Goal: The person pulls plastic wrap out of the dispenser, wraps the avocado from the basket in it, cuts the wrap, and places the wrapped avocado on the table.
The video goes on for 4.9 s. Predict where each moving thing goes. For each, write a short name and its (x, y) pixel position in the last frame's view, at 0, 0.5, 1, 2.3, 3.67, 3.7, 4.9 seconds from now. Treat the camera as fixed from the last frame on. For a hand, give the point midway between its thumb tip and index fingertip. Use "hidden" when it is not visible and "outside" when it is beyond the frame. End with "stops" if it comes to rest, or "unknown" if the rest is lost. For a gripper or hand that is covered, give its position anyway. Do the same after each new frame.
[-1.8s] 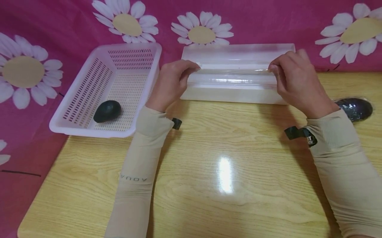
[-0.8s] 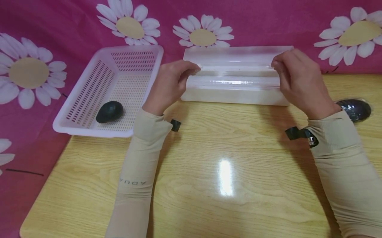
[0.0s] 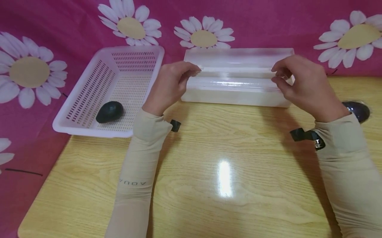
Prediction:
clear plastic wrap sheet: (236, 74) (241, 74) (242, 74) (240, 72) (243, 69) (243, 69) (247, 69)
left hand: (199, 74) (198, 75) (198, 74) (195, 69) (188, 64) (188, 64) (169, 60)
right hand: (274, 77) (287, 70) (293, 69) (300, 60) (327, 48) (328, 47) unknown

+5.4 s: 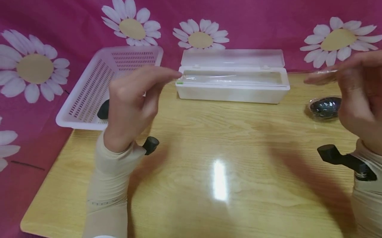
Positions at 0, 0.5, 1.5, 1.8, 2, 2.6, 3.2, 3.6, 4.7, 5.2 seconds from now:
clear plastic wrap sheet: (242, 79) (237, 107) (230, 126) (229, 125) (229, 126) (228, 127) stops
left hand: (175, 77) (177, 120) (188, 159) (190, 161) (192, 162) (193, 165) (196, 158) (200, 149) (198, 136) (192, 130)

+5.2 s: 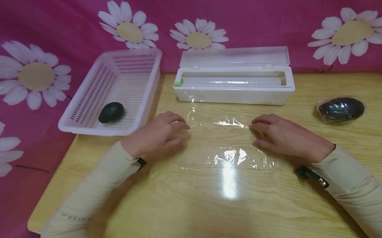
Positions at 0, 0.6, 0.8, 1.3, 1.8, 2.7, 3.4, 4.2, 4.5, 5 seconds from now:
dark green avocado: (112, 112) (112, 112) (112, 112) (112, 112) (114, 111) (115, 110) (115, 97) (139, 95) (155, 101) (186, 114)
left hand: (189, 134) (159, 117) (151, 111) (135, 101) (123, 104) (123, 111) (123, 98) (147, 94) (163, 100) (193, 115)

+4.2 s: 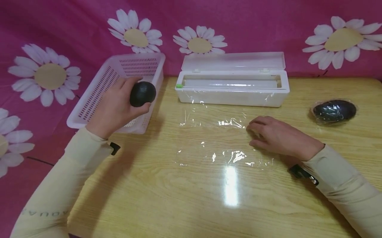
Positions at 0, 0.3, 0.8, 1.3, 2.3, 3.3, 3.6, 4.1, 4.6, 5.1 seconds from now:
dark green avocado: (143, 94) (158, 100) (186, 112) (207, 122) (226, 135) stops
left hand: (151, 94) (165, 99) (192, 114) (213, 124) (232, 136) (222, 131) (214, 131) (204, 140) (191, 161) (181, 164)
right hand: (249, 135) (249, 135) (250, 135) (249, 136) (250, 135) (250, 135) (249, 135) (249, 134) (254, 163) (265, 164)

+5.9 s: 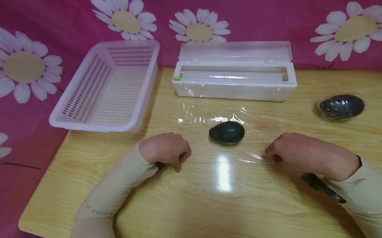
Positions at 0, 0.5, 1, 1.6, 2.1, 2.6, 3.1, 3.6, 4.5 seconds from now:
clear plastic wrap sheet: (227, 129) (227, 129) (227, 128) (227, 128) (227, 128) (228, 126) (229, 125) (230, 122) (230, 121)
left hand: (179, 163) (180, 164) (179, 162) (182, 162) (185, 157) (184, 154) (190, 148) (188, 139) (198, 123)
right hand: (279, 160) (274, 164) (273, 165) (277, 163) (276, 164) (274, 159) (278, 147) (284, 141) (262, 130)

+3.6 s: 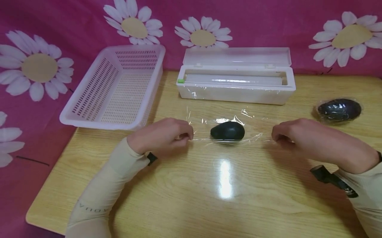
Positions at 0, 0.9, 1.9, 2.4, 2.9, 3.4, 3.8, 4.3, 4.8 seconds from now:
left hand: (190, 139) (200, 124) (226, 121) (229, 121) (230, 121) (236, 132) (237, 140) (236, 144) (233, 139)
right hand: (283, 142) (262, 131) (232, 122) (233, 121) (235, 121) (235, 121) (236, 121) (237, 120) (238, 123)

